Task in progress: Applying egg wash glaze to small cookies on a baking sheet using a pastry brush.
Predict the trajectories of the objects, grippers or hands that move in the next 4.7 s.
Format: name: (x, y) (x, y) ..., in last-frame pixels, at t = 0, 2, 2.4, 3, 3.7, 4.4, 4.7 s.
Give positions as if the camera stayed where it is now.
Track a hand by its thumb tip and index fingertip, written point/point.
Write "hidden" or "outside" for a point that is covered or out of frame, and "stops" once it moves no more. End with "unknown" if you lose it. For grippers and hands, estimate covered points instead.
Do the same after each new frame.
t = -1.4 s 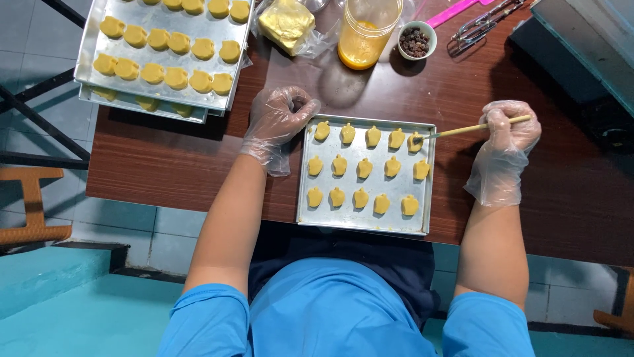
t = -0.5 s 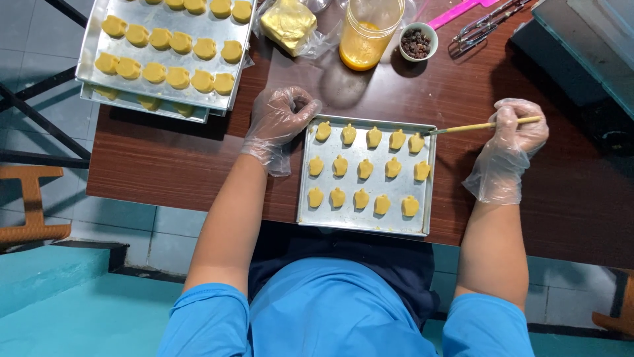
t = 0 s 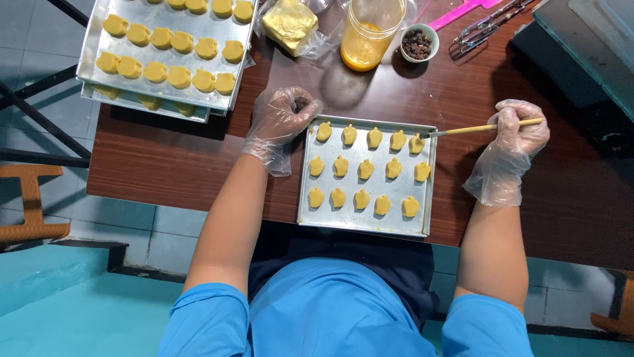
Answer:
wooden-handled pastry brush: (481, 128) hidden hidden (398, 3) (406, 6) (445, 70) (397, 128)

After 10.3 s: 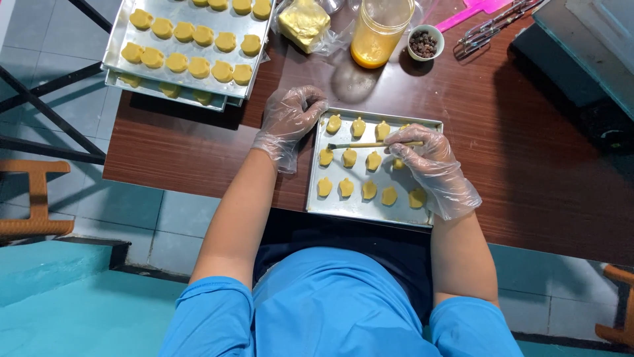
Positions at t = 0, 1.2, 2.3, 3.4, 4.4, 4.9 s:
wooden-handled pastry brush: (375, 145) (371, 154) (370, 156) (413, 129) (395, 153) (396, 143)
right hand: (387, 149)/(383, 145) (385, 152)/(380, 149) (385, 153)/(381, 150) (427, 134)/(428, 127) (411, 150)/(415, 148) (407, 145)/(407, 144)

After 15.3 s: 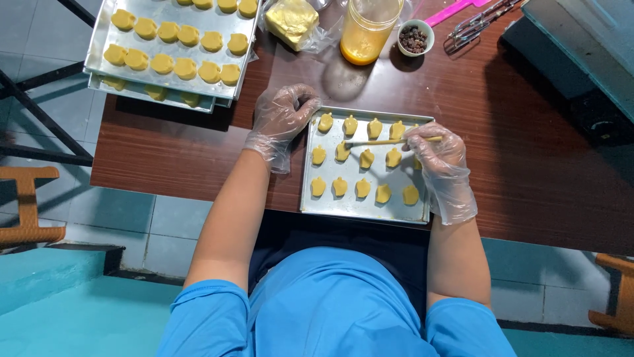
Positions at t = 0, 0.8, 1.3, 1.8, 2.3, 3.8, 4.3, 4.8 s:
wooden-handled pastry brush: (393, 142) (392, 141) (393, 141) (392, 137) (386, 142) (395, 142) (357, 169) (357, 164)
right hand: (406, 141)/(406, 141) (405, 141)/(404, 142) (407, 139)/(406, 140) (403, 138)/(403, 138) (399, 142)/(398, 144) (411, 139)/(411, 140) (369, 173)/(366, 168) (369, 163)/(366, 163)

